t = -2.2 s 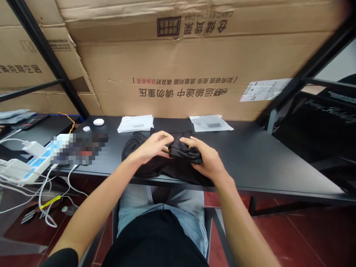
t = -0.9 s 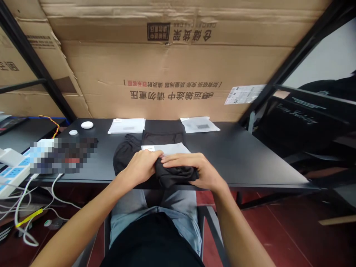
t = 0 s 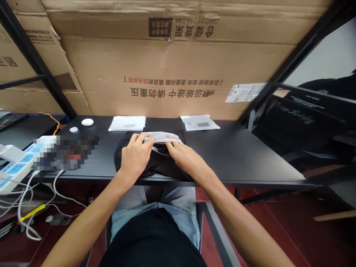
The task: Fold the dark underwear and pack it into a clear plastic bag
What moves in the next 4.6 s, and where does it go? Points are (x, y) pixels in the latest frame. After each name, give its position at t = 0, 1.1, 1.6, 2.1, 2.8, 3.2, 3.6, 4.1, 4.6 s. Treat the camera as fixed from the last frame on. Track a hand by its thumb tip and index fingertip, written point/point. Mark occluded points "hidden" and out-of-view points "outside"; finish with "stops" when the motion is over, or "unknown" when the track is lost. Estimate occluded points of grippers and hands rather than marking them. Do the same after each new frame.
dark underwear: (160, 163) (160, 163) (160, 163) (160, 163) (160, 163) (160, 163) (160, 151) (162, 152) (162, 154)
translucent plastic bag: (161, 138) (162, 145) (158, 143) (153, 147) (203, 119) stops
left hand: (152, 143)/(157, 140) (145, 150)/(138, 157) (145, 144)/(134, 154) (143, 140)/(131, 151) (148, 153)/(151, 147) (147, 143)/(148, 133) (145, 129)/(147, 128) (145, 137)/(146, 136) (132, 171)/(137, 161)
right hand: (175, 150)/(163, 140) (146, 154)/(149, 158) (150, 150)/(149, 153) (171, 154)/(167, 143) (202, 127)/(195, 119) (192, 123)/(186, 120) (180, 129)/(177, 130) (188, 136)/(187, 137) (192, 172)/(188, 164)

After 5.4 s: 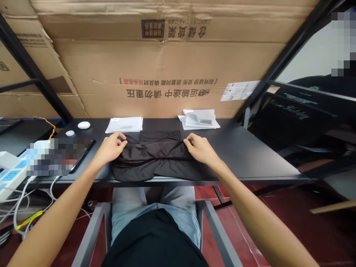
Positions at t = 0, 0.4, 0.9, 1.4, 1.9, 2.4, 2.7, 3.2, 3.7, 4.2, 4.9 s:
dark underwear: (157, 149) (157, 149) (156, 148) (156, 147) (169, 148) (158, 147) (157, 146) (167, 148) (163, 151) (166, 145) (176, 150)
left hand: (125, 141)/(125, 140) (136, 154)/(134, 151) (123, 165)/(125, 154) (118, 148)/(121, 148) (158, 154)/(165, 154) (150, 157)/(139, 159) (148, 151)/(141, 154) (156, 153)/(162, 148) (158, 150)/(149, 150) (161, 141)/(155, 138) (122, 128)/(123, 127)
right hand: (185, 140)/(186, 143) (183, 143)/(188, 141) (148, 169)/(141, 154) (137, 174)/(135, 155) (178, 145)/(169, 143) (166, 159)/(157, 157) (164, 161)/(153, 157) (177, 150)/(169, 146) (175, 154)/(169, 156) (175, 159)/(166, 138) (185, 157)/(167, 144)

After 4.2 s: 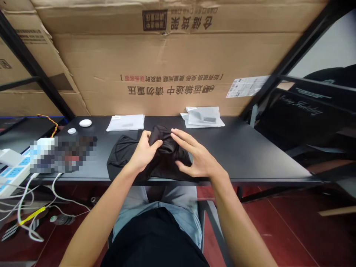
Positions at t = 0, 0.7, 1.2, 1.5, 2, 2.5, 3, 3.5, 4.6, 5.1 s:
dark underwear: (166, 145) (174, 150) (203, 132) (193, 139) (164, 170) (161, 169) (162, 154) (158, 152) hidden hidden
translucent plastic bag: (126, 123) (129, 121) (159, 149) (160, 154) (156, 148) (156, 147) (159, 145) (162, 140) (159, 148) (159, 148)
left hand: (163, 139)/(156, 137) (123, 126)/(124, 125) (146, 151)/(150, 149) (148, 162)/(157, 159) (149, 159)/(156, 158) (148, 158)/(157, 157) (148, 152)/(153, 148) (151, 149)/(154, 147) (144, 145)/(138, 156) (150, 153)/(140, 164)
right hand: (177, 159)/(168, 137) (187, 156)/(169, 143) (197, 136)/(200, 130) (189, 142)/(187, 132) (165, 173)/(154, 162) (172, 167)/(151, 159) (177, 156)/(161, 144) (166, 152)/(157, 144) (175, 153)/(171, 151) (153, 166)/(155, 161)

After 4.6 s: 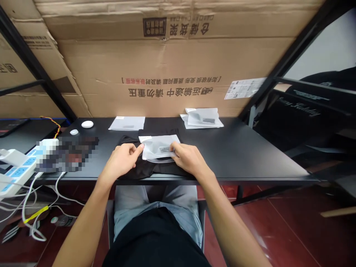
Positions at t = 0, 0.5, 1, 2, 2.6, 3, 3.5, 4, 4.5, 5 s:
dark underwear: (153, 163) (153, 163) (153, 163) (153, 163) (153, 163) (153, 163) (159, 147) (159, 150) (159, 156) (156, 152)
translucent plastic bag: (160, 148) (160, 148) (157, 144) (171, 129) (203, 114) stops
left hand: (145, 146)/(139, 156) (151, 152)/(141, 163) (152, 148)/(138, 161) (158, 153)/(158, 164) (151, 155)/(151, 147) (143, 131)/(143, 127) (144, 128)/(146, 127) (137, 178)/(142, 153) (127, 160)/(130, 160) (124, 148)/(117, 151)
right hand: (175, 153)/(171, 152) (154, 165)/(156, 160) (159, 157)/(159, 162) (184, 137)/(177, 126) (199, 125)/(195, 115) (173, 130)/(169, 126) (179, 127)/(176, 127) (187, 175)/(177, 152) (193, 159)/(192, 163) (183, 141)/(181, 134)

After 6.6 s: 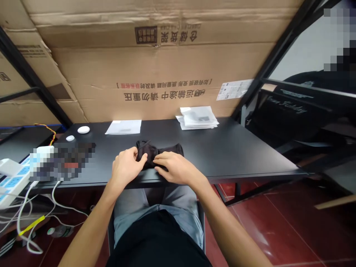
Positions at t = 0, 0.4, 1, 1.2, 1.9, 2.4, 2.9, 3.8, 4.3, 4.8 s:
dark underwear: (156, 154) (155, 156) (152, 154) (150, 154) (167, 151) (174, 144) (169, 155) (166, 159) (156, 159) hidden
translucent plastic bag: (124, 128) (124, 128) (124, 128) (124, 128) (127, 127) (135, 132) (153, 148) (158, 148) (160, 147) (160, 149)
left hand: (146, 154)/(137, 161) (162, 162)/(152, 153) (153, 156)/(143, 154) (150, 150)/(140, 148) (123, 136)/(122, 128) (128, 136)/(128, 134) (152, 157)/(155, 160) (155, 158)/(160, 162) (150, 156)/(153, 155) (146, 156)/(142, 166)
right hand: (156, 168)/(152, 165) (165, 159)/(161, 158) (163, 164)/(155, 157) (159, 173)/(153, 159) (169, 155)/(164, 144) (173, 146)/(175, 141) (170, 158)/(164, 150) (171, 158)/(160, 146) (159, 158)/(161, 163) (152, 165)/(152, 160)

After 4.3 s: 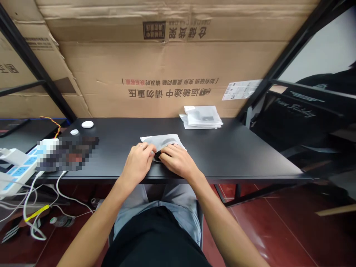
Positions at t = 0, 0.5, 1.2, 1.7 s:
translucent plastic bag: (162, 144) (162, 146) (156, 144) (153, 144)
left hand: (152, 153)/(155, 152) (148, 152)/(143, 162) (148, 146)/(140, 155) (137, 140)/(128, 150)
right hand: (161, 154)/(162, 160) (154, 161)/(154, 157) (161, 153)/(164, 160) (177, 150)/(178, 150)

